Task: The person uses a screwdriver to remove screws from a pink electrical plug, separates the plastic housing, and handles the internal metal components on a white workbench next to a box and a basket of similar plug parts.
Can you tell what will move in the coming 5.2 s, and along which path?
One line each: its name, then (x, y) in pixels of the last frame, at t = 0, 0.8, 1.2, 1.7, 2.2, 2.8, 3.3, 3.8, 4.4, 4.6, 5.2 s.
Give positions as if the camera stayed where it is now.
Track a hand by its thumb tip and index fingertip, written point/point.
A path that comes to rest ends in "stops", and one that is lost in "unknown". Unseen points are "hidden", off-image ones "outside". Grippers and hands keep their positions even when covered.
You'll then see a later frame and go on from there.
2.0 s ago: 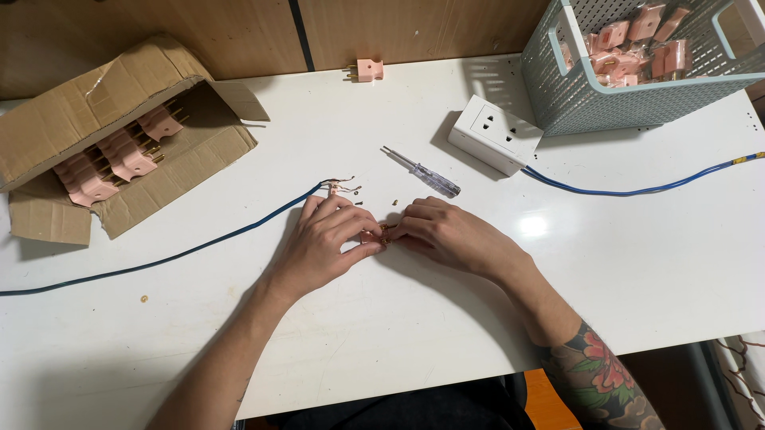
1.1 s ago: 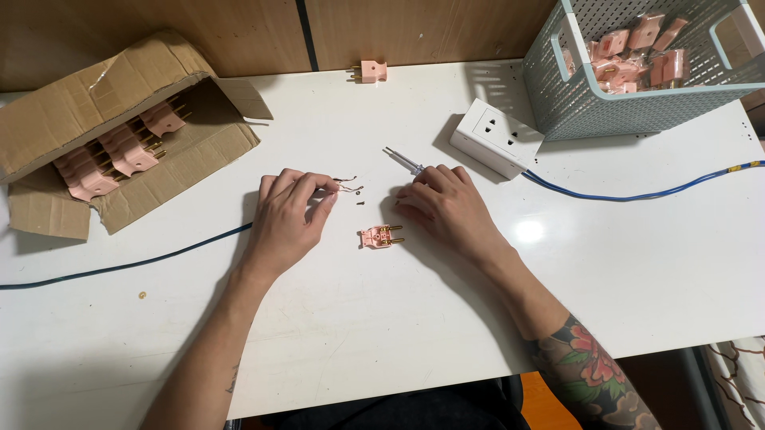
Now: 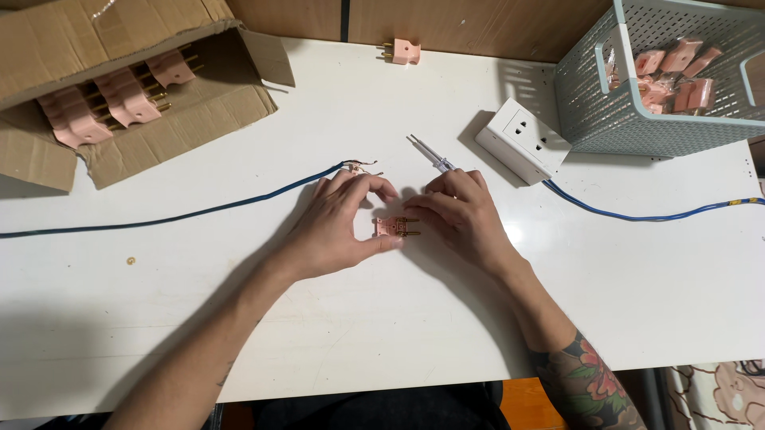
pink plug base with brass pins: (392, 227) (394, 230) (395, 229) (394, 224) (402, 215) (393, 229) (393, 236) (392, 238) stops
left hand: (398, 244)/(393, 196) (388, 242)/(388, 210) (387, 242)/(388, 209) (388, 234)/(385, 202) (395, 215)/(385, 199) (391, 243)/(391, 207) (392, 233)/(384, 204) (394, 213)/(387, 210) (398, 214)/(400, 218) (395, 254)/(394, 214) (388, 251)/(396, 209)
right hand: (411, 207)/(413, 204) (400, 225)/(408, 215) (404, 223)/(405, 212) (404, 240)/(404, 218) (408, 223)/(407, 211) (404, 243)/(406, 234) (403, 216)/(404, 210) (400, 213)/(404, 204) (410, 215)/(411, 209) (408, 221)/(410, 217) (399, 232)/(405, 226)

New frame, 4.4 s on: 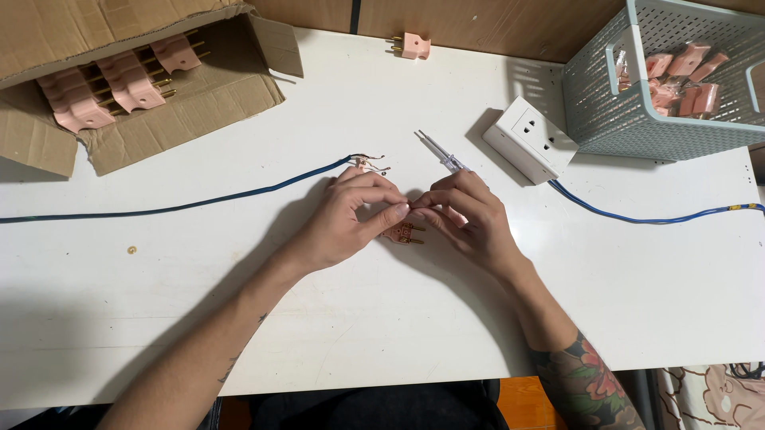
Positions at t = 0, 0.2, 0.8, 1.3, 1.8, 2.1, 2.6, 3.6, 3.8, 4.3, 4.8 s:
clear-handled screwdriver: (449, 160) (449, 160) (449, 160) (449, 160) (449, 160) (449, 160) (449, 160) (449, 160) (449, 160) (459, 167) (489, 164)
small pink cord clamp: (361, 164) (361, 164) (361, 164) (361, 164) (361, 164) (361, 164) (361, 164) (377, 180) (414, 222) hidden hidden
left hand: (407, 209)/(408, 213) (403, 249)/(402, 209) (395, 247)/(404, 204) (398, 250)/(404, 203) (399, 249)/(402, 199) (403, 251)/(403, 200) (403, 248)/(402, 199) (378, 197)/(377, 172) (415, 245)/(412, 218) (413, 248)/(409, 226) (410, 249)/(400, 233)
right hand: (419, 211)/(420, 205) (416, 217)/(418, 213) (407, 228)/(412, 222) (403, 229)/(412, 220) (404, 227)/(415, 219) (406, 229)/(417, 210) (406, 227)/(412, 218) (438, 190)/(445, 180) (472, 167)/(478, 156) (472, 181)/(481, 161) (494, 169)/(503, 149)

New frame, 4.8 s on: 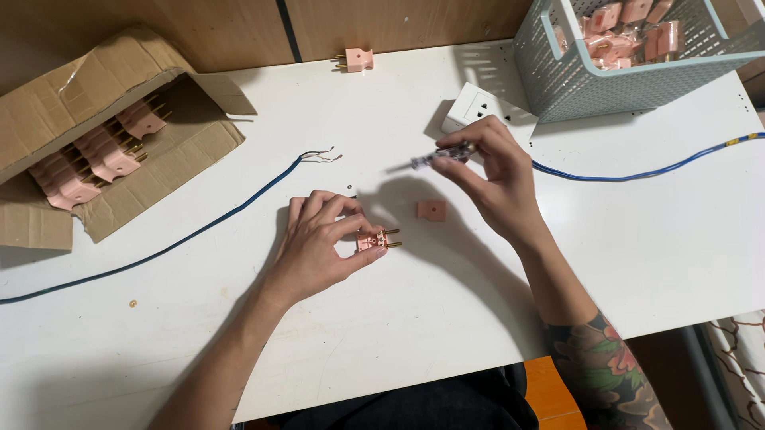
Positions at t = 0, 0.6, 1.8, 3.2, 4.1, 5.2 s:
pink plug base with brass pins: (373, 240) (373, 240) (373, 241) (375, 242) (378, 242) (387, 230)
pink plug cover: (432, 210) (432, 210) (432, 210) hidden hidden (395, 209)
clear-handled screwdriver: (435, 158) (404, 212) (400, 218) (371, 233) (374, 231) (436, 157)
left hand: (381, 254)/(370, 240) (383, 251)/(368, 239) (384, 251)/(366, 239) (379, 252)/(368, 240) (379, 254)/(370, 237) (386, 228)/(371, 205)
right hand: (437, 162)/(441, 141) (401, 220)/(399, 203) (400, 231)/(399, 209) (384, 235)/(366, 227) (388, 227)/(378, 219) (425, 165)/(424, 151)

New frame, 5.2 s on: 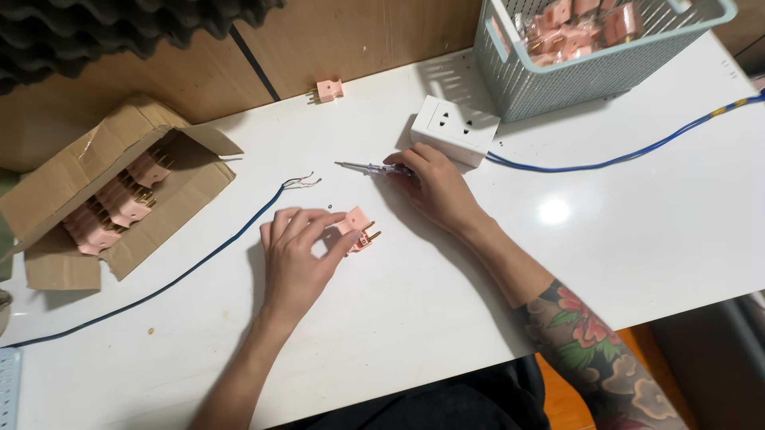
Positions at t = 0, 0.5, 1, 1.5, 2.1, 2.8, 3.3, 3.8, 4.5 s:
pink plug base with brass pins: (360, 241) (360, 242) (360, 242) (348, 250) (331, 230) (331, 197) (328, 199) (291, 171) (318, 184)
pink plug cover: (351, 221) (363, 239) (363, 238) (345, 248) (323, 230) (320, 198) (315, 200) (276, 172) (305, 184)
clear-handled screwdriver: (380, 170) (395, 173) (391, 172) (296, 177) stops
left hand: (358, 239)/(342, 220) (361, 256)/(347, 236) (361, 253)/(355, 232) (348, 258)/(345, 237) (333, 240)/(328, 218) (331, 207)/(326, 184) (329, 208)/(323, 186) (293, 186)/(284, 167) (308, 186)/(322, 181)
right hand: (394, 176)/(391, 164) (393, 180)/(392, 169) (391, 180)/(392, 170) (333, 206)/(330, 202) (347, 191)/(354, 185) (342, 190)/(342, 173) (334, 198)/(334, 170) (337, 217)/(335, 206) (337, 193)/(337, 189)

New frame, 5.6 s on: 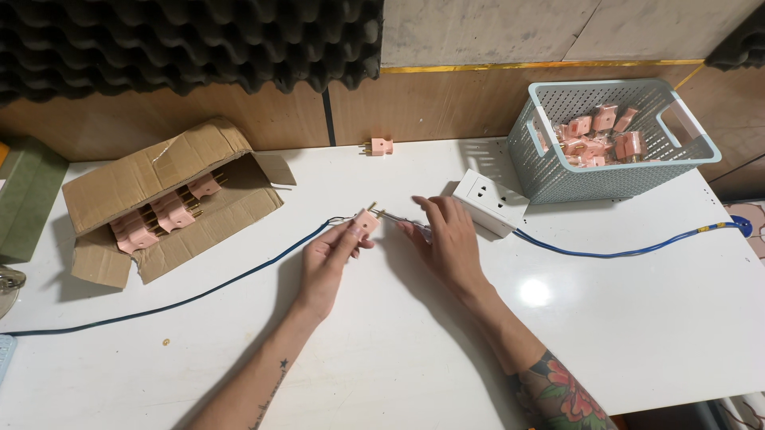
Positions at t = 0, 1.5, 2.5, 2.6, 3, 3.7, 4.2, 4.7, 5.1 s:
pink plug base with brass pins: (366, 222) (352, 212) (352, 214) (350, 213) (347, 219) (363, 235) (362, 248) (359, 247) (364, 241)
pink plug cover: (365, 222) (350, 212) (351, 214) (349, 213) (346, 217) (362, 235) (361, 248) (358, 247) (363, 241)
clear-handled screwdriver: (412, 223) (394, 240) (386, 242) (387, 238) (397, 240) (399, 239) (410, 246) (407, 240) (404, 240)
left hand: (356, 229)/(365, 221) (347, 224)/(349, 213) (350, 224)/(349, 218) (349, 225)/(346, 218) (348, 231)/(339, 228) (363, 252)/(354, 248) (358, 262)/(352, 263) (358, 264)/(352, 261) (363, 259)/(357, 254)
right hand: (402, 223)/(415, 202) (389, 242)/(392, 237) (386, 251)/(386, 241) (391, 249)/(389, 237) (389, 248)/(398, 238) (396, 241)/(387, 237) (388, 256)/(399, 241) (395, 246)/(395, 244) (391, 246)/(388, 239)

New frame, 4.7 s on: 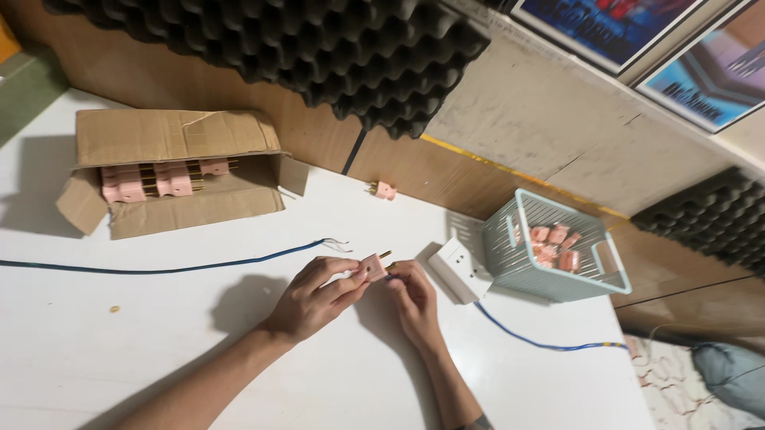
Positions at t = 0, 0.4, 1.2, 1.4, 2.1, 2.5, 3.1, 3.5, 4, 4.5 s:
pink plug base with brass pins: (373, 268) (375, 264) (378, 267) (376, 263) (365, 243) (378, 264) (331, 238) (217, 178) (217, 167) hidden
pink plug cover: (372, 268) (373, 264) (377, 267) (375, 263) (364, 242) (377, 262) (330, 236) (216, 177) (216, 166) hidden
clear-handled screwdriver: (392, 277) (398, 275) (400, 278) (397, 280) (399, 263) (400, 265) stops
left hand: (365, 283)/(364, 278) (367, 280)/(367, 274) (368, 280)/(371, 276) (363, 277)/(368, 272) (353, 254)/(351, 247) (364, 273)/(366, 260) (327, 239)/(307, 209) (324, 231)/(311, 218) (321, 231)/(307, 218) (317, 236)/(306, 222)
right hand: (389, 278)/(388, 276) (387, 277)/(384, 269) (387, 281)/(389, 274) (388, 282)/(382, 278) (398, 268)/(402, 255) (396, 268)/(398, 244) (323, 245)/(334, 229) (220, 182)/(227, 172) (228, 177)/(233, 162) (233, 205)/(233, 189)

